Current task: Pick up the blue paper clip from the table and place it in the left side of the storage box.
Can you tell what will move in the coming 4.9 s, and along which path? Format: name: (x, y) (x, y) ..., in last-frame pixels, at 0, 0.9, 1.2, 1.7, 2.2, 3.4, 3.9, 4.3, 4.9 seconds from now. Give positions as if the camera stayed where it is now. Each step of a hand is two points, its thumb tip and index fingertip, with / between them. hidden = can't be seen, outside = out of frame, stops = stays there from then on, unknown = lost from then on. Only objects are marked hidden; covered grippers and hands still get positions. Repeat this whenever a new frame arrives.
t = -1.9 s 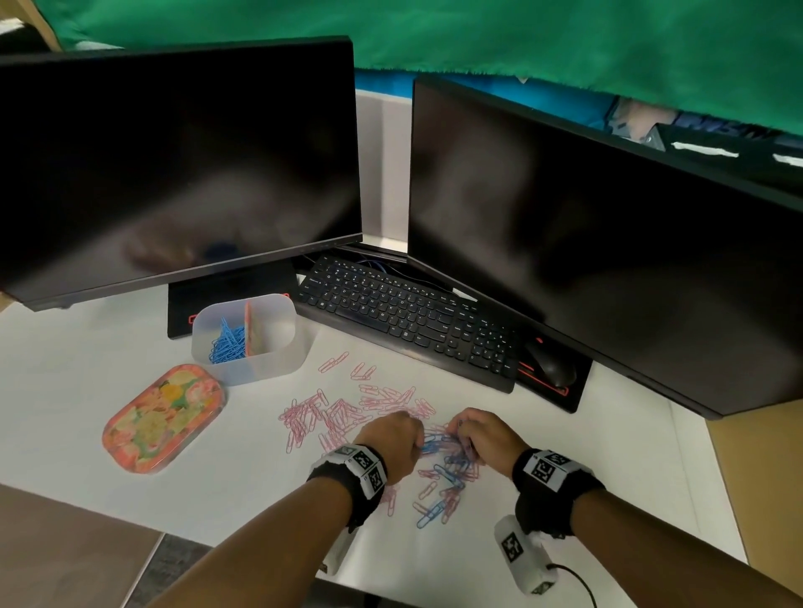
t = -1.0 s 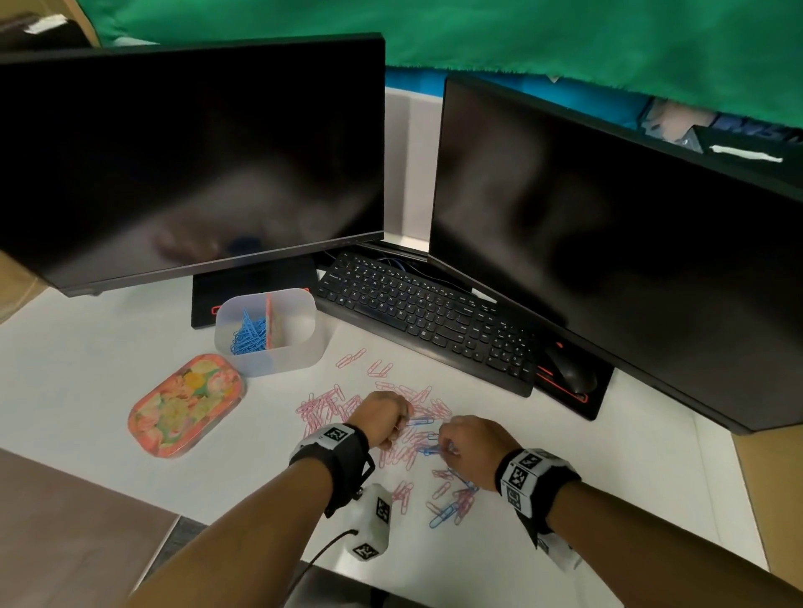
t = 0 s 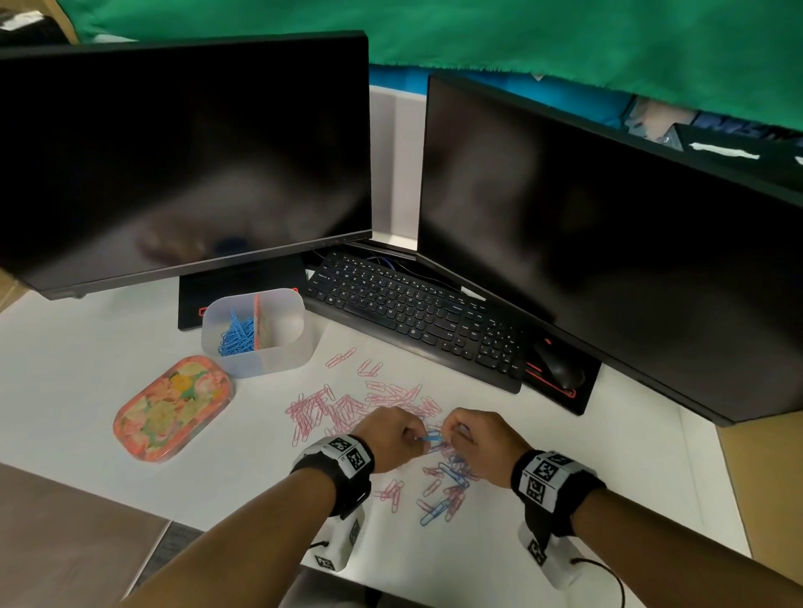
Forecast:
bunch of blue paper clips: (430, 436) (392, 417) (386, 421) (408, 431) (430, 442) hidden hidden hidden hidden
left hand: (425, 440)/(425, 444) (395, 411)/(399, 410) (390, 412)/(401, 406) (442, 504)/(434, 490) (423, 450)/(424, 455) (229, 291)/(236, 294) (391, 387)/(404, 394) (402, 413)/(402, 414) (382, 408)/(401, 406)
right hand: (452, 433)/(447, 440) (457, 466)/(456, 467) (454, 452)/(453, 456) (466, 424)/(449, 423) (470, 409)/(458, 411) (257, 305)/(247, 305) (464, 389)/(452, 391) (439, 438)/(430, 427) (434, 430)/(432, 428)

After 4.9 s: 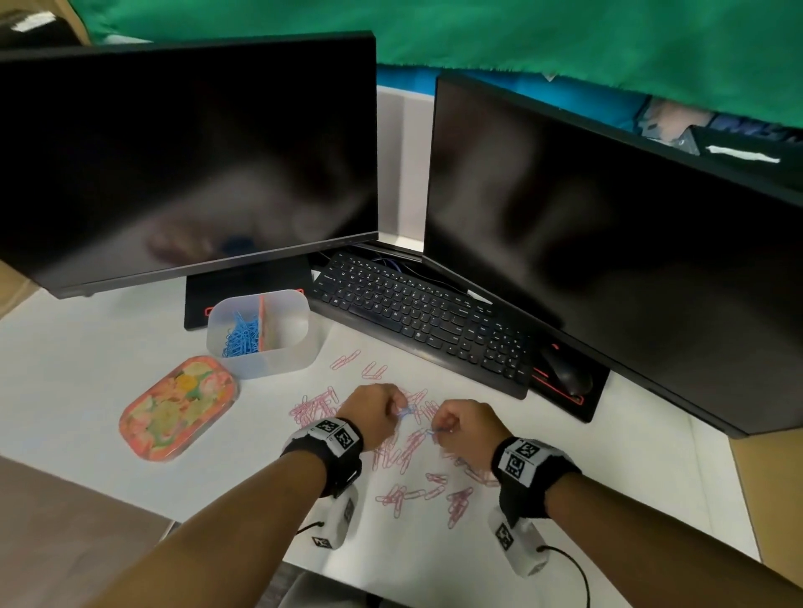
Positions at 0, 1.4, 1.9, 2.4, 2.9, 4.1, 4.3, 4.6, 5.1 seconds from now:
bunch of blue paper clips: (403, 411) (416, 419) hidden hidden hidden (402, 412) (389, 411) (389, 390) (385, 382)
bunch of blue paper clips: hidden (442, 422) (456, 430) (469, 438) (518, 420) (429, 399) (422, 393) (400, 397) (394, 383)
left hand: (385, 412)/(405, 410) (400, 407)/(411, 408) (419, 426)/(430, 417) (413, 414)/(421, 417) (428, 406)/(425, 415) (406, 396)/(410, 397) (383, 395)/(395, 397) (378, 390)/(385, 387) (373, 378)/(380, 380)
right hand: (438, 436)/(436, 433) (460, 434)/(430, 419) (439, 431)/(448, 430) (463, 425)/(453, 410) (497, 421)/(505, 427) (438, 404)/(444, 414) (433, 401)/(437, 408) (408, 406)/(406, 407) (398, 392)/(391, 398)

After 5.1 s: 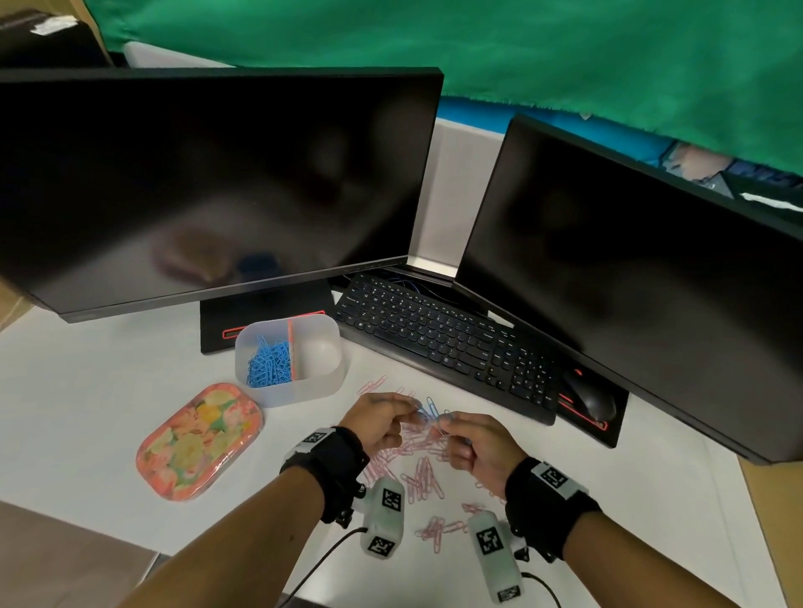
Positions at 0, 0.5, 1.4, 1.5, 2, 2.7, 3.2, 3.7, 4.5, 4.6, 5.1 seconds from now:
bunch of blue paper clips: (424, 412) (361, 399) hidden hidden hidden hidden hidden hidden hidden hidden hidden
bunch of blue paper clips: (437, 415) (424, 427) hidden hidden hidden hidden hidden hidden hidden hidden hidden
bunch of blue paper clips: hidden hidden hidden hidden (518, 487) (518, 487) (518, 487) (522, 488) (491, 457) (448, 439) (264, 347)
left hand: (412, 408)/(419, 410) (367, 385)/(372, 390) (264, 320)/(268, 330) (287, 326)/(294, 333) (448, 430)/(462, 440) (499, 473)/(494, 472) (491, 457)/(503, 454) (514, 478)/(512, 472) (480, 452)/(495, 460) (442, 435)/(459, 441) (254, 323)/(275, 340)
right hand: (440, 424)/(435, 430) (437, 435)/(437, 444) (302, 344)/(298, 344) (337, 347)/(332, 350) (541, 446)/(527, 451) (540, 488)/(529, 480) (551, 489)/(538, 485) (559, 468)/(546, 477) (516, 446)/(505, 443) (478, 430)/(471, 430) (286, 346)/(281, 348)

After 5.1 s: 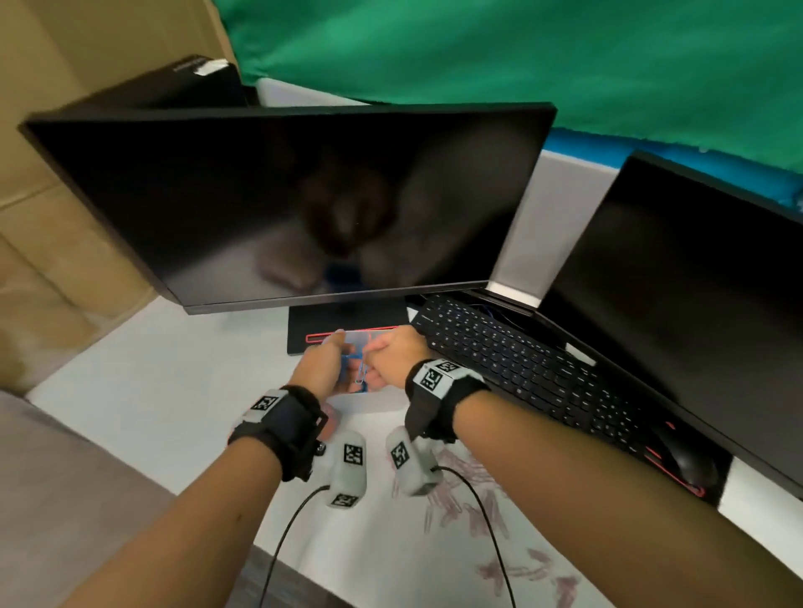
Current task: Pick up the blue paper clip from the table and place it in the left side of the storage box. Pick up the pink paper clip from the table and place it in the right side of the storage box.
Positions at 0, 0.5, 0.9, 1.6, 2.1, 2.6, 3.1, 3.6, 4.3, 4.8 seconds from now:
bunch of pink paper clips: hidden hidden hidden hidden hidden hidden (491, 508) (470, 468) (424, 416) (393, 382)
bunch of pink paper clips: hidden hidden hidden hidden hidden hidden (511, 513) (513, 504) (432, 365) (406, 354)
left hand: (343, 333)/(360, 351) (400, 369)/(410, 373) (465, 445)/(454, 395) (437, 469)/(414, 421) (473, 538)/(481, 458) (488, 574)/(476, 491) (485, 508)/(499, 500) (470, 469)/(479, 468) (404, 375)/(397, 353) (365, 476)/(369, 455)
right hand: (368, 359)/(363, 359) (519, 439)/(514, 430) (565, 512)/(605, 491) (511, 490)/(524, 446) (548, 553)/(559, 485) (532, 566)/(541, 508) (506, 513)/(502, 502) (513, 501)/(507, 502) (430, 372)/(425, 377) (405, 358)/(399, 355)

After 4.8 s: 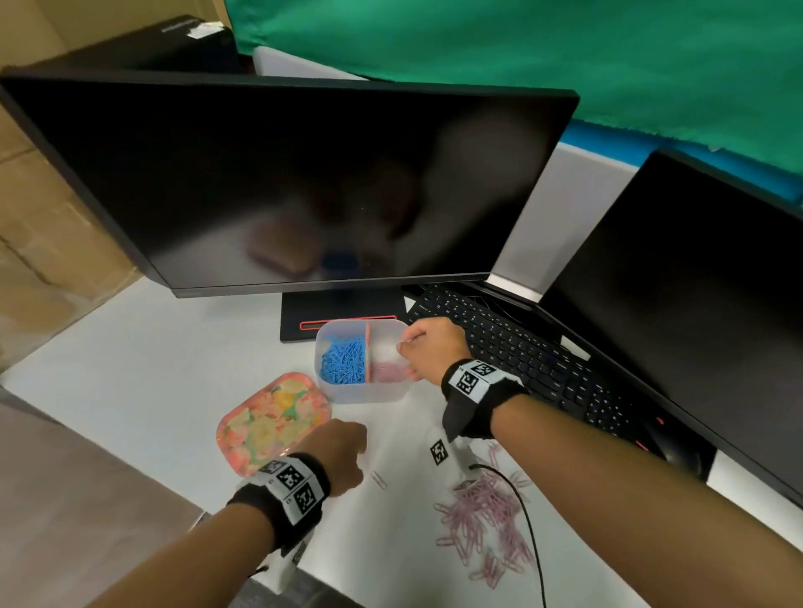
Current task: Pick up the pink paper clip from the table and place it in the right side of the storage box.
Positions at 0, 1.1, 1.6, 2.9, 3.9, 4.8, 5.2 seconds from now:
bunch of pink paper clips: hidden hidden hidden (442, 404) (387, 369) hidden hidden
bunch of pink paper clips: hidden hidden hidden (504, 474) (392, 333) hidden hidden
left hand: (359, 467)/(363, 445) (443, 521)/(484, 477) (485, 581)/(479, 476) (452, 410)/(456, 413) (357, 397)/(363, 402) (441, 530)/(475, 477) (458, 553)/(465, 459)
right hand: (403, 348)/(396, 345) (518, 528)/(514, 469) (502, 578)/(515, 482) (507, 480)/(517, 499) (396, 347)/(397, 354) (500, 532)/(474, 477) (533, 574)/(535, 501)

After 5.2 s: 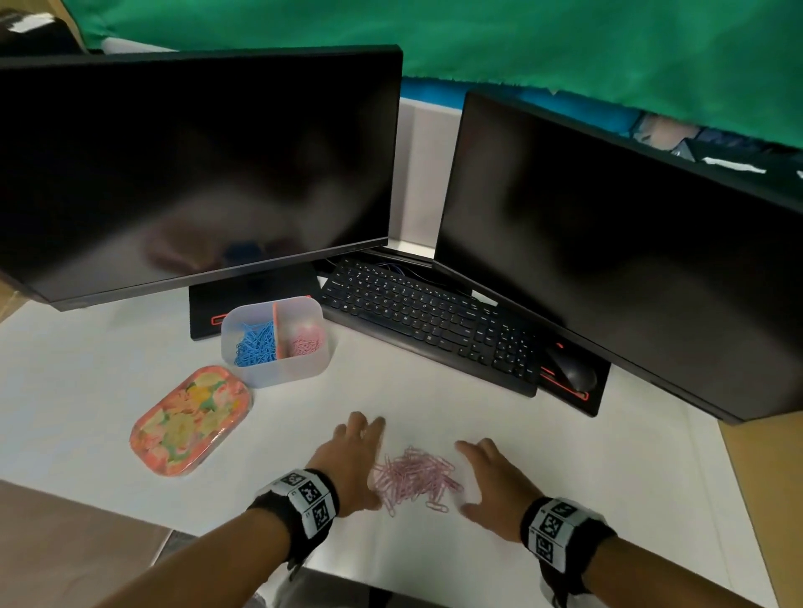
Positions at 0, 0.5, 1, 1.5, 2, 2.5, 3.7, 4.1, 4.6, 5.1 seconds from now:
bunch of pink paper clips: (401, 476) (405, 466) (396, 450) (324, 354) (306, 338) (299, 342) hidden hidden hidden hidden
bunch of pink paper clips: (429, 475) (418, 465) (418, 450) (420, 436) (345, 338) (318, 317) hidden hidden hidden hidden
left hand: (386, 497)/(385, 412) (403, 468)/(401, 455) (388, 446)/(392, 448) (329, 356)/(328, 361) (289, 330)/(292, 333) (316, 422)/(324, 417) (367, 490)/(404, 448) (393, 521)/(387, 449) (370, 491)/(377, 454) (391, 491)/(392, 463)
right hand: (457, 499)/(455, 437) (409, 471)/(413, 457) (414, 450)/(416, 449) (406, 439)/(408, 441) (341, 345)/(340, 355) (320, 325)/(315, 315) (424, 491)/(420, 473) (413, 503)/(416, 438) (427, 500)/(418, 461) (401, 484)/(401, 464)

